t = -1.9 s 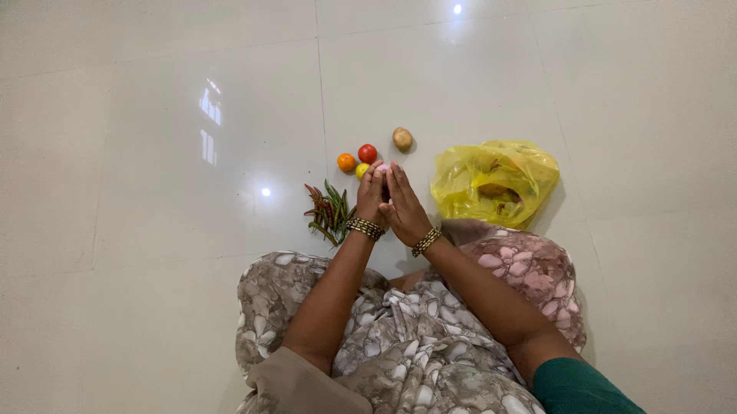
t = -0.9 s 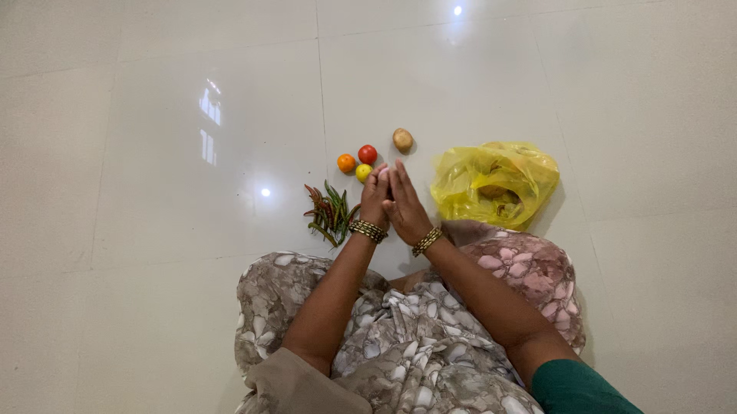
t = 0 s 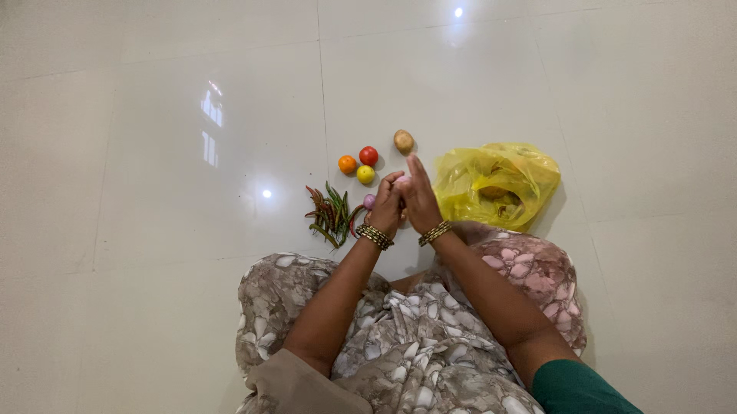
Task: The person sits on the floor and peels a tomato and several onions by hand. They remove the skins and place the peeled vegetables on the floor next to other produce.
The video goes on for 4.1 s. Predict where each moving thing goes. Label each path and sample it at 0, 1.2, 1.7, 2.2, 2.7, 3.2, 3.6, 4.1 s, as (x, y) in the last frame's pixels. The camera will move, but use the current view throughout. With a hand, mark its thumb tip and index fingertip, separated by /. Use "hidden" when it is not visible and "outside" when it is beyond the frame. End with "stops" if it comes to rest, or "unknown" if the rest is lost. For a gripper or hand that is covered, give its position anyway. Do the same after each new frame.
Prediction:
small pale pink onion: (402, 183) (394, 180) (388, 177) (401, 182) (388, 178) (402, 184) (384, 176) (399, 192)
left hand: (400, 181)/(404, 174) (393, 179)/(395, 171) (387, 174)/(392, 169) (401, 181)/(403, 174) (389, 176)/(392, 169) (407, 186)/(405, 173) (382, 174)/(385, 167) (383, 180)/(404, 200)
right hand: (405, 182)/(412, 158) (396, 191)/(405, 159) (397, 190)/(397, 161) (405, 184)/(412, 157) (396, 195)/(400, 164) (412, 181)/(415, 157) (386, 206)/(394, 172) (392, 200)/(386, 180)

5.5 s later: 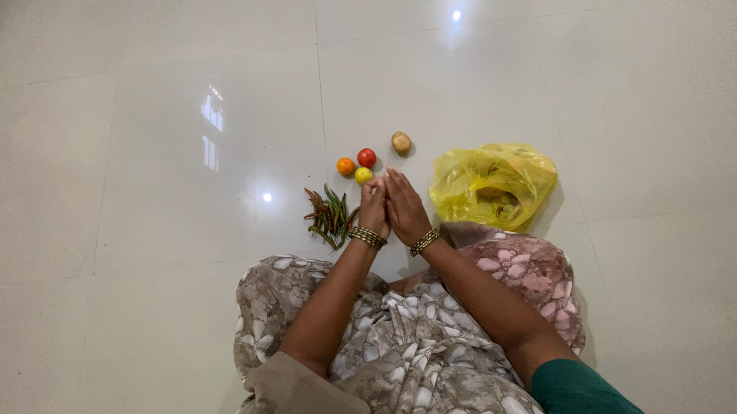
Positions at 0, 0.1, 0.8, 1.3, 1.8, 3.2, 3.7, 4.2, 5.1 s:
small pale pink onion: hidden hidden (392, 187) (395, 184) (382, 182) (384, 182) (400, 189) (381, 179) (376, 179)
left hand: (378, 179)/(383, 182) (382, 181)/(387, 182) (379, 183)/(399, 190) (388, 185)/(391, 173) (381, 181)/(380, 170) (383, 181)/(387, 174) (404, 191)/(402, 177) (378, 178)/(384, 170) (373, 177)/(378, 171)
right hand: (388, 197)/(386, 171) (391, 195)/(389, 173) (392, 197)/(389, 172) (400, 195)/(397, 168) (380, 207)/(394, 170) (388, 203)/(395, 170) (408, 184)/(413, 159) (384, 206)/(391, 171) (378, 210)/(385, 176)

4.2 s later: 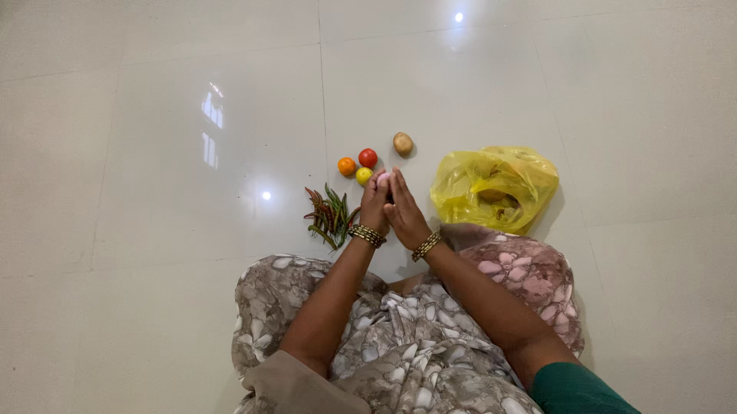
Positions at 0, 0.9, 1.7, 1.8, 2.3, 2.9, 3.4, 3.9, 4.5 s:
small pale pink onion: (383, 179) (379, 179) (399, 187) (391, 183) (386, 181) (398, 186) (381, 181) (403, 191) (378, 177)
left hand: (381, 179)/(386, 171) (376, 177)/(381, 171) (400, 187)/(402, 178) (391, 185)/(392, 177) (385, 180)/(388, 172) (399, 187)/(400, 180) (381, 179)/(384, 172) (408, 193)/(405, 180) (373, 177)/(377, 171)
right hand: (387, 206)/(394, 172) (381, 210)/(388, 176) (403, 190)/(411, 165) (395, 196)/(406, 165) (394, 200)/(398, 170) (402, 191)/(410, 165) (385, 205)/(393, 173) (414, 182)/(414, 162) (379, 211)/(389, 178)

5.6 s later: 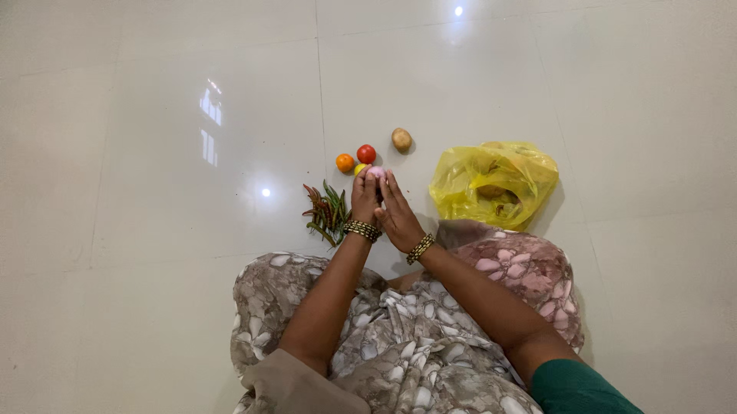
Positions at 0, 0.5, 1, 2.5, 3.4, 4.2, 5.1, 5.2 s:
small pale pink onion: (375, 174) (397, 181) (396, 186) (384, 187) stops
yellow plastic bag of vegetables: (494, 185) (494, 185) (494, 185) (494, 185) (494, 185) (494, 185) (504, 171) (506, 171)
left hand: (368, 172)/(372, 165) (394, 183)/(401, 176) (388, 179)/(396, 177) (400, 249)/(387, 246) (348, 287)/(347, 272) (385, 277)/(382, 263) (389, 279)/(387, 274) (389, 281)/(387, 276)
right hand: (377, 210)/(384, 176) (401, 186)/(405, 163) (397, 194)/(395, 176) (394, 248)/(410, 246) (404, 278)/(408, 276) (433, 235)/(439, 234) (501, 168)/(501, 160) (493, 167)/(504, 156)

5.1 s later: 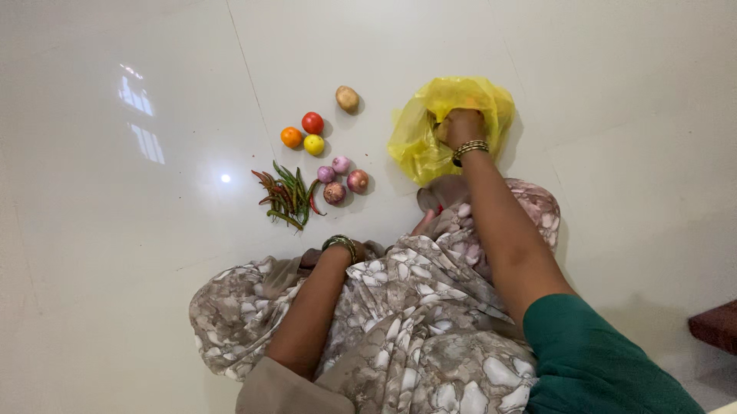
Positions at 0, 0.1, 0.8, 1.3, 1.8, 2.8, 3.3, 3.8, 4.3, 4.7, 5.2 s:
purple onion: hidden hidden hidden hidden hidden hidden hidden (448, 131) (334, 154) (340, 163) (346, 173)
yellow plastic bag of vegetables: (450, 127) (452, 127) (451, 129) (459, 128) (463, 129) (465, 123) (465, 129) (454, 136) stops
left hand: (361, 260)/(359, 255) (361, 262)/(360, 257) (366, 243)/(360, 239) (368, 243)/(362, 240) (366, 243)/(360, 243) (366, 244)/(359, 243) (367, 245)/(360, 244) (367, 228)/(362, 227) (333, 152)/(333, 139) (315, 174)/(345, 161) (348, 170)/(351, 163)
right hand: (452, 123)/(451, 114) (443, 124)/(452, 109) (442, 131)/(446, 136) (476, 129)/(483, 129) (488, 113)/(489, 113) (490, 105)/(491, 115) (473, 131)/(477, 127) (444, 145)/(442, 127) (344, 171)/(335, 136) (334, 183)/(326, 165) (351, 161)/(347, 152)

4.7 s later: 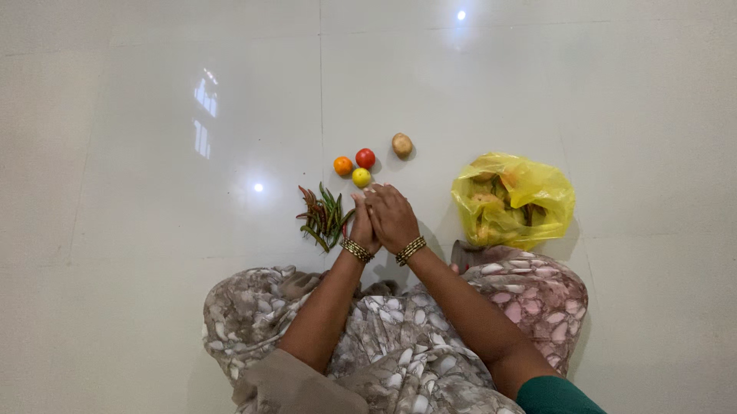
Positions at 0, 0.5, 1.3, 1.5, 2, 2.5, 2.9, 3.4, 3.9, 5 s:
purple onion: (380, 192) (382, 202) (390, 203) (374, 196) (369, 200) (365, 203) (373, 203) (367, 198) (391, 211) (395, 214)
left hand: (354, 196)/(384, 191) (385, 200)/(388, 193) (396, 209)/(387, 190) (366, 194)/(372, 187) (376, 191)/(382, 191) (368, 197)/(371, 191) (375, 199)/(376, 193) (360, 195)/(365, 192) (393, 212)/(393, 200) (396, 216)/(396, 203)
right hand: (372, 209)/(369, 191) (391, 193)/(388, 183) (400, 194)/(396, 190) (373, 211)/(383, 183) (379, 204)/(391, 177) (366, 213)/(376, 183) (378, 205)/(390, 183) (365, 220)/(377, 190) (405, 187)/(397, 179) (410, 184)/(401, 179)

